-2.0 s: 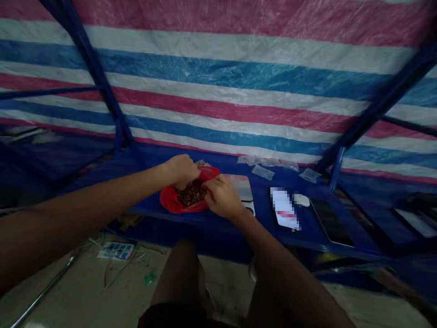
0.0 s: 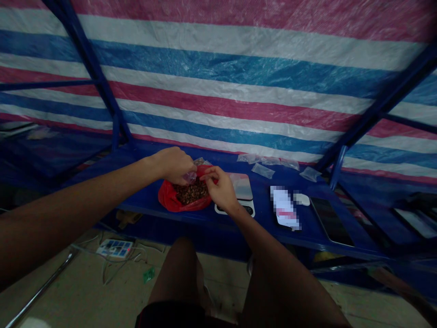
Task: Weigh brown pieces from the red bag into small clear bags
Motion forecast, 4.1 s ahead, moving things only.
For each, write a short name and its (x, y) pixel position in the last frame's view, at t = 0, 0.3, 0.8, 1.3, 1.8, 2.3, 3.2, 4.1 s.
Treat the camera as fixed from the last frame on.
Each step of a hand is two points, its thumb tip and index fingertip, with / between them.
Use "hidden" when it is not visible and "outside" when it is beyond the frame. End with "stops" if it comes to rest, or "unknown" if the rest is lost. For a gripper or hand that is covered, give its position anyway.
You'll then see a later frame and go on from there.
small clear plastic bag: (190, 175) (197, 172) (220, 148) (240, 161) (243, 164) stops
small clear plastic bag: (200, 161) (200, 161) (200, 161) (204, 162) (208, 163) (202, 140) (191, 184) (192, 189)
left hand: (188, 182)/(191, 175) (195, 181)/(201, 169) (192, 168)/(196, 159) (214, 169)/(205, 164) (208, 167)/(210, 162) (202, 142)/(203, 145) (191, 192)/(188, 200) (201, 201)/(200, 181)
right hand: (207, 179)/(204, 174) (200, 176)/(204, 174) (233, 155)/(236, 155) (246, 161)/(244, 161) (219, 166)/(214, 164) (216, 169)/(213, 169) (191, 190)/(192, 199) (197, 189)/(199, 197)

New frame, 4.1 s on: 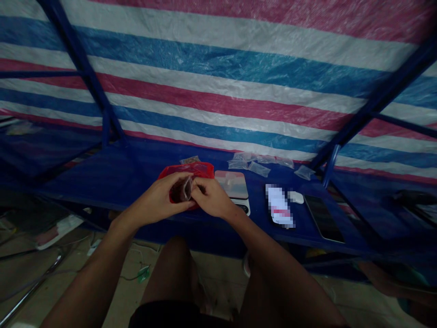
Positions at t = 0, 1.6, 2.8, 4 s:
small clear plastic bag: (186, 189) (185, 180) hidden (220, 138)
left hand: (195, 201)/(195, 180) (180, 187)/(192, 177) unknown
right hand: (191, 189)/(194, 197) (201, 183)/(200, 185) (196, 184)/(193, 183) (227, 150)/(227, 149)

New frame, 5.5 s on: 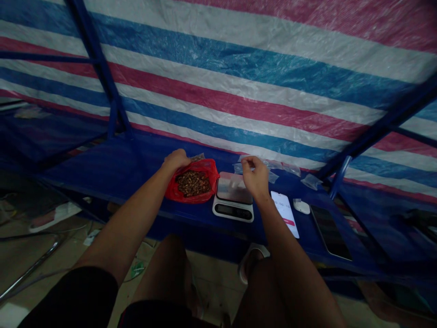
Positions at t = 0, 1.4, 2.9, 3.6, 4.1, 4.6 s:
small clear plastic bag: (197, 158) (201, 147) (204, 180) (200, 180) (193, 175) (191, 172)
left hand: (197, 163)/(185, 162) (200, 143)/(199, 147) (203, 187)/(202, 175) (207, 188)/(206, 167) (197, 181)/(203, 169) (191, 180)/(190, 172)
right hand: (244, 161)/(240, 161) (212, 166)/(212, 164) (210, 178)/(211, 186) (209, 176)/(207, 182) (196, 175)/(195, 180) (199, 171)/(197, 177)

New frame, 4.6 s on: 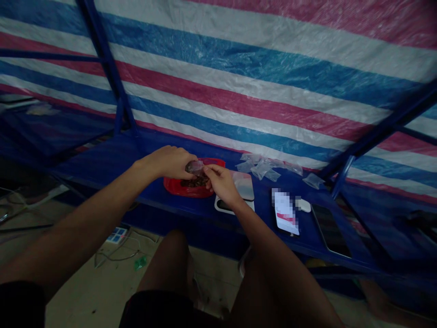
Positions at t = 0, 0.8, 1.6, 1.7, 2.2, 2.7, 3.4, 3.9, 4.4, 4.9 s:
small clear plastic bag: (195, 168) (198, 167) (196, 165) (197, 160) (211, 149) (208, 157) hidden hidden hidden hidden
left hand: (195, 176)/(193, 168) (191, 174)/(200, 166) (192, 173)/(198, 164) (194, 169)/(200, 158) (214, 157)/(212, 146) (195, 158)/(192, 160) (220, 194)/(220, 192) (243, 224)/(248, 212) (244, 228)/(247, 217) (213, 203)/(216, 202)
right hand: (202, 167)/(200, 173) (212, 168)/(209, 170) (209, 176)/(205, 174) (209, 175)/(203, 174) (198, 178)/(194, 173) (194, 180)/(190, 170) (198, 173)/(193, 174) (195, 172)/(190, 171) (196, 178)/(190, 172) (202, 172)/(195, 174)

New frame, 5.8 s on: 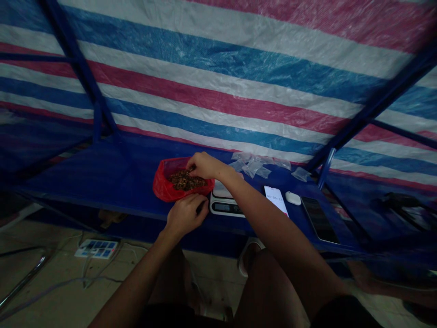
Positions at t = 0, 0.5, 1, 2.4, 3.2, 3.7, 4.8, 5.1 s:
pinch of brown pieces: (190, 171) (222, 164) (229, 175) hidden (228, 182) stops
right hand: (192, 174)/(187, 173) (222, 166)/(215, 163) (228, 174)/(223, 170) (195, 179)/(190, 176) (196, 173)/(191, 173) (232, 172)/(226, 173) (232, 174)/(228, 175) (221, 182)/(218, 180)

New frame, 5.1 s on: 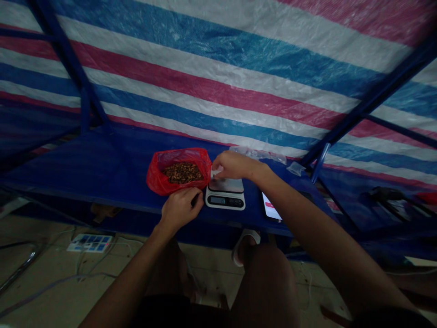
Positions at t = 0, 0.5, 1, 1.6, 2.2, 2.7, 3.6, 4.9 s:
left hand: (199, 196)/(200, 198) (199, 195)/(200, 199) (200, 195)/(200, 198) (197, 195)/(201, 192) (198, 197)/(202, 194) (199, 196)/(204, 191) stops
right hand: (217, 176)/(214, 174) (216, 178)/(214, 180) (230, 167)/(227, 169) (192, 180)/(190, 178) (192, 167)/(187, 167) (227, 161)/(222, 161) (227, 170)/(223, 169) (228, 162)/(224, 161)

